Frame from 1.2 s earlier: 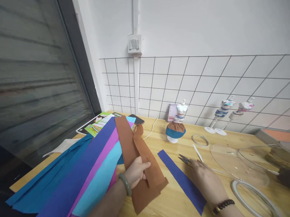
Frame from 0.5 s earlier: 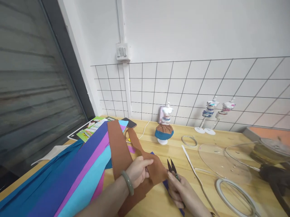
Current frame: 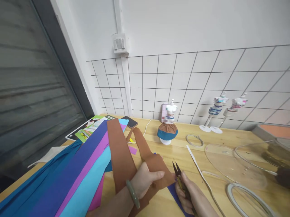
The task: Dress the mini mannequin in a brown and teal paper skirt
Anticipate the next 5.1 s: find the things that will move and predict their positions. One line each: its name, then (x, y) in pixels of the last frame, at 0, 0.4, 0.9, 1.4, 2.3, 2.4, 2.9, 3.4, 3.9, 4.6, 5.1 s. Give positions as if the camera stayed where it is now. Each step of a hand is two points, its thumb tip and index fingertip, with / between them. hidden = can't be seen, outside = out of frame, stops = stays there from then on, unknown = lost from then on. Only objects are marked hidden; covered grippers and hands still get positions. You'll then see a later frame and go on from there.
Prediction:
narrow brown paper strip: (149, 157) (144, 152) (146, 154) (146, 155) (147, 153) (147, 154) (148, 153) (148, 151) (148, 152) (149, 155) (147, 161)
small black thread snips: (179, 177) (176, 183) (175, 183) (174, 182) (173, 180) stops
left hand: (165, 174)/(164, 159) (159, 162)/(157, 154) (162, 167)/(162, 159) (163, 168)/(160, 159) (162, 168)/(159, 158) (162, 168)/(160, 158) (165, 171)/(164, 161) (165, 173)/(165, 163) (166, 174)/(167, 164) (167, 176)/(166, 162) (168, 177)/(165, 161)
right hand: (178, 173)/(177, 188) (177, 177)/(170, 191) (176, 178)/(170, 194) (175, 178)/(171, 194) (174, 178)/(176, 198) (173, 178)/(176, 198) (175, 178)/(173, 195) (174, 181)/(172, 196) (173, 177)/(173, 194) (174, 178)/(174, 197) (174, 178)/(169, 184)

